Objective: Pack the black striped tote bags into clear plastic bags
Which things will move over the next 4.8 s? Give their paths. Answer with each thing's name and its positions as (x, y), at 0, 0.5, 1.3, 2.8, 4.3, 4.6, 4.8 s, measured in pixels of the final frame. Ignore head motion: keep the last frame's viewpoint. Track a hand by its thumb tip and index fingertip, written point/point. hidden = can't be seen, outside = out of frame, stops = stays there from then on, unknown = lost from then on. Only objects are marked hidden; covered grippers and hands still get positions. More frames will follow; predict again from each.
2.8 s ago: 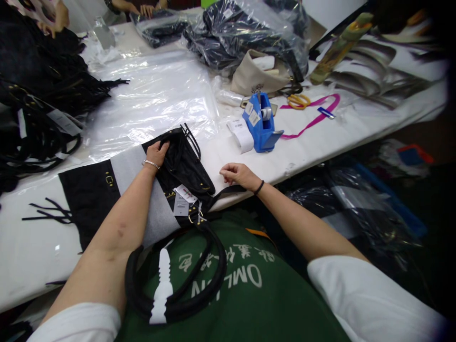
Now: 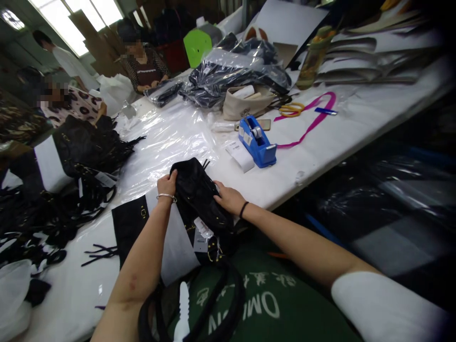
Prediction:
left hand: (176, 170)/(174, 182) (181, 174)/(180, 184) (181, 179)/(177, 189) (189, 165)/(190, 177) (196, 163)/(192, 165) unknown
right hand: (215, 196)/(214, 182) (194, 183)/(194, 179) (287, 218)/(290, 219) (196, 187)/(191, 181) (207, 191)/(206, 174) (186, 168)/(181, 159) (192, 179)/(188, 167)

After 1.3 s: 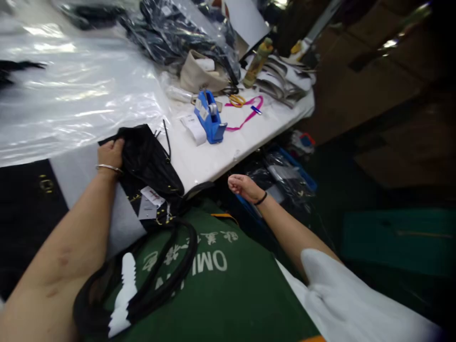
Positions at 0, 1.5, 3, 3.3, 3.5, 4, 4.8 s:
black tote bag with a pale stripe: (93, 198) (103, 196) (106, 199) (104, 196) (112, 203) (114, 203) (111, 197)
left hand: (124, 142)/(118, 153) (139, 123)/(140, 139) (146, 126)/(140, 128) unknown
right hand: (230, 181)/(231, 183) (146, 153)/(139, 146) (162, 157)/(161, 139) (134, 126)/(127, 114) (140, 143)/(135, 128) (133, 149)/(135, 132) (139, 151)/(141, 133)

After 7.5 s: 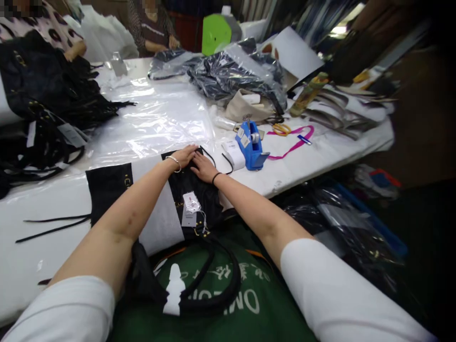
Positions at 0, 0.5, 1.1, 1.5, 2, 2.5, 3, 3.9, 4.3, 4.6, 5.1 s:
clear plastic bag: hidden hidden hidden hidden hidden (158, 119) (159, 119) (166, 116) (155, 126) (152, 127) (148, 157)
left hand: (192, 154)/(196, 146) (201, 156)/(197, 146) (200, 157)/(196, 146) (198, 156)/(196, 147) (173, 151)/(176, 148) (164, 152)/(166, 153) (167, 150)/(164, 151) (135, 124)/(126, 126) (138, 156)/(136, 164) (128, 143)/(130, 157) (111, 167)/(120, 179)
right hand: (192, 168)/(189, 157) (216, 206)/(218, 202) (220, 203)/(225, 212) (195, 154)/(191, 145) (187, 150)/(182, 147) (184, 151)/(179, 149) (183, 152)/(179, 151) (184, 151)/(188, 139) (180, 152)/(178, 160) (178, 143)/(179, 138) (158, 179)/(159, 187)

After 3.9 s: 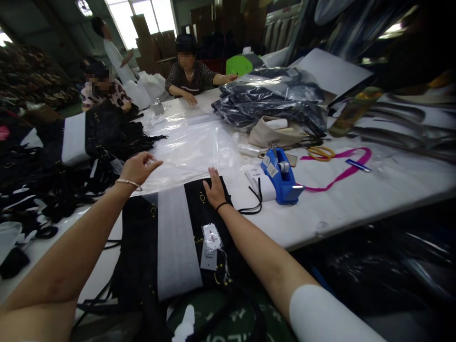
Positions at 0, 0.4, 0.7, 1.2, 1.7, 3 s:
clear plastic bag: (189, 152) (180, 161) (176, 163) (170, 192) (163, 197) (169, 166)
left hand: (162, 162)/(156, 163) (163, 189)/(161, 196) (154, 180)/(155, 191) (138, 204)/(145, 213) (168, 234)/(166, 227) (107, 188)/(106, 191)
right hand: (205, 182)/(209, 169) (201, 183)/(199, 190) (199, 176)/(201, 169) (177, 213)/(179, 220) (173, 221)/(180, 226) (240, 157)/(240, 162)

